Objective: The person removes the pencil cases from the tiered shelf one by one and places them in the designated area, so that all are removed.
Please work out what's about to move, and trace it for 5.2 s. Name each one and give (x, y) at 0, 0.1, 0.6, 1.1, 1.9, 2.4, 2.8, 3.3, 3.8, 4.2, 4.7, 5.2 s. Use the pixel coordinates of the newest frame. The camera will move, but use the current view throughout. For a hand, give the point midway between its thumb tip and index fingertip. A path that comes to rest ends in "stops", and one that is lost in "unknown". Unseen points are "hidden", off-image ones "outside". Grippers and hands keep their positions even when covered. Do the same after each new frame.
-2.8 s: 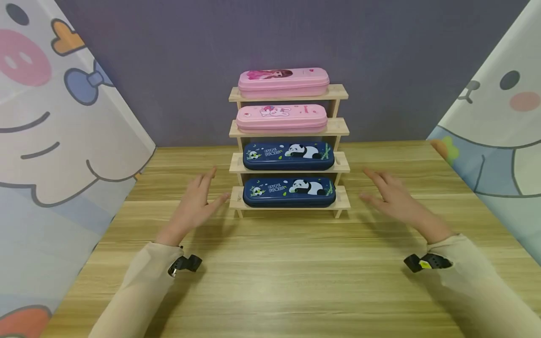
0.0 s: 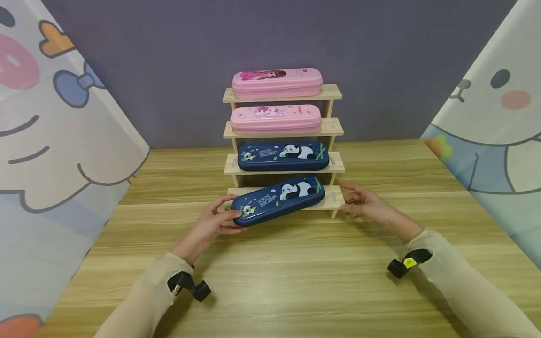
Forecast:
dark blue panda pencil case: (278, 200) (275, 201) (263, 207) (242, 208) (209, 207) (188, 201) (172, 191) (163, 184) (152, 178) (151, 174) (148, 165) (143, 159)
left hand: (236, 208) (233, 209) (218, 216) (194, 219) (156, 223) (135, 223) (124, 218) (120, 213) (113, 208) (113, 202) (112, 193) (110, 185)

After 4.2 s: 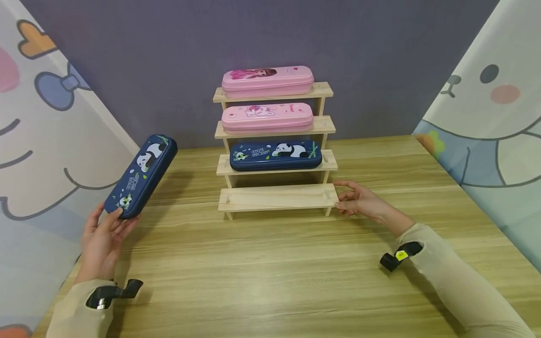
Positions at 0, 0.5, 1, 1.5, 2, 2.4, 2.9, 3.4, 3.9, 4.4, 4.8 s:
dark blue panda pencil case: (140, 177) (137, 168) (132, 161) (128, 160) (125, 166) (126, 170) (130, 174) stops
left hand: (102, 207) (100, 197) (98, 189) (97, 185) (96, 188) (98, 190) (103, 191) (98, 193) stops

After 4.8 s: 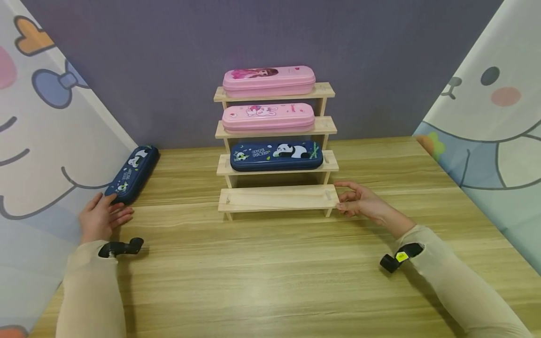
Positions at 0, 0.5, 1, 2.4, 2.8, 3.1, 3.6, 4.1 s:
left hand: (96, 195) (100, 181) (116, 171) (168, 161) (180, 162) (192, 161) (209, 160) (223, 158)

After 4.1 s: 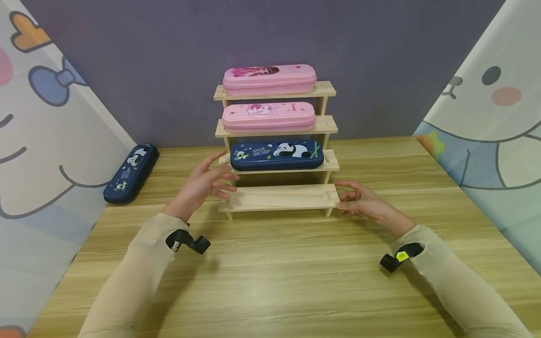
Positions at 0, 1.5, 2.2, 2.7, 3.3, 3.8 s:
dark blue panda pencil case: (277, 154) (282, 156) (282, 161) (283, 163) (275, 171) (268, 174)
left hand: (223, 157) (239, 160) (250, 170) (249, 173) (237, 182) (228, 186)

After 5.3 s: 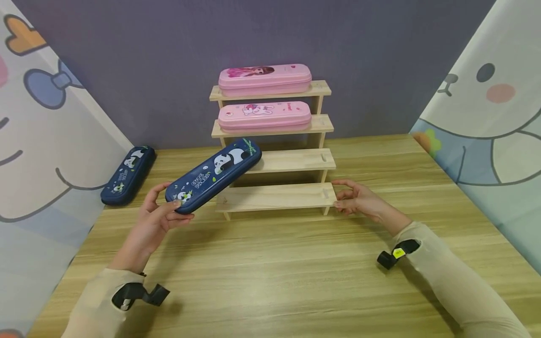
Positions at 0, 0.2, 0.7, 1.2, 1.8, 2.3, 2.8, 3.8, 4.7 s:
dark blue panda pencil case: (213, 174) (208, 175) (199, 175) (190, 176) (178, 173) (163, 165) (161, 161) (176, 169) (170, 173)
left hand: (168, 195) (164, 195) (153, 196) (144, 199) (131, 198) (120, 195) (125, 192) (146, 194) (144, 196)

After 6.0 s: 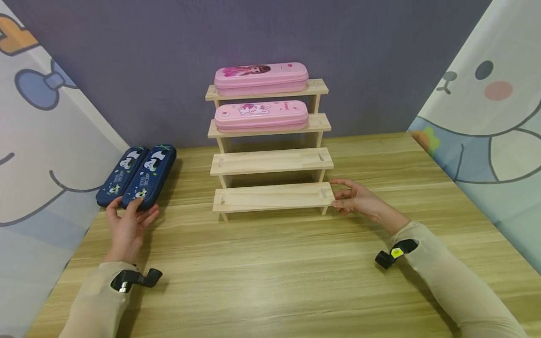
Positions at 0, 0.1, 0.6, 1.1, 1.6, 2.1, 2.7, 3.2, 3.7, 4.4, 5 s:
left hand: (122, 197) (121, 197) (122, 196) (121, 195) (120, 191) (124, 194) (122, 195) (121, 197) (116, 195) (135, 164) (164, 148)

